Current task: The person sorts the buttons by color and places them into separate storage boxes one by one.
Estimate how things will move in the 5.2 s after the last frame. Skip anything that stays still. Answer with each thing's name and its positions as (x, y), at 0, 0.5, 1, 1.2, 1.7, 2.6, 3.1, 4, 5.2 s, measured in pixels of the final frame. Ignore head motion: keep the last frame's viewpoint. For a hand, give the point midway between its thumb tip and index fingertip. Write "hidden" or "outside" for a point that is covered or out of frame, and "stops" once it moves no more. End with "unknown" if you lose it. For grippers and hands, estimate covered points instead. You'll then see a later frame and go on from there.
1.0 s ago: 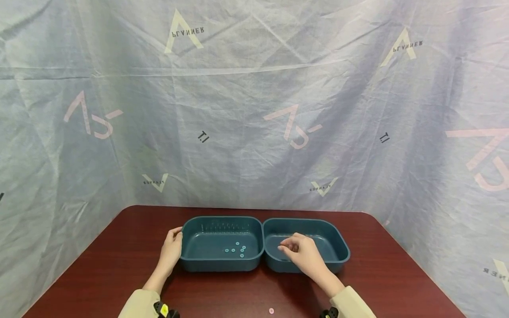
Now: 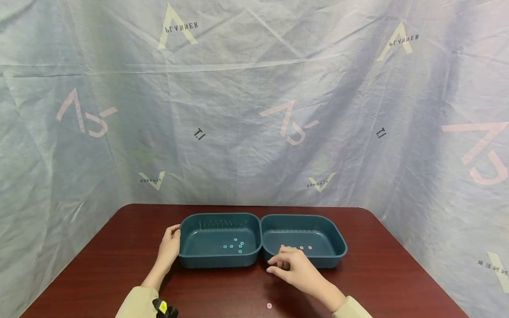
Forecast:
small pink button: (270, 306) (270, 306) (270, 306) (270, 306) hidden hidden (267, 304) (271, 283) (280, 251)
right hand: (268, 269) (265, 283) (266, 291) (266, 297) (265, 307) (267, 307) (267, 303) (271, 283) (281, 251)

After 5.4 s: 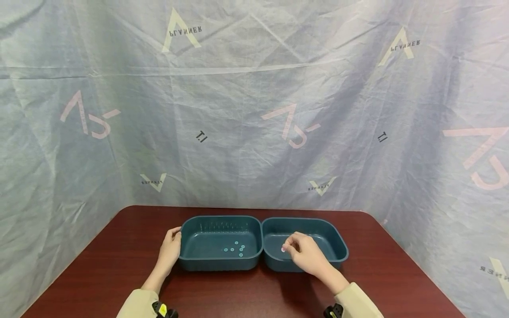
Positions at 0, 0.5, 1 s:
small pink button: (283, 250) (291, 244) (296, 243)
right hand: (285, 250) (294, 244) (299, 242)

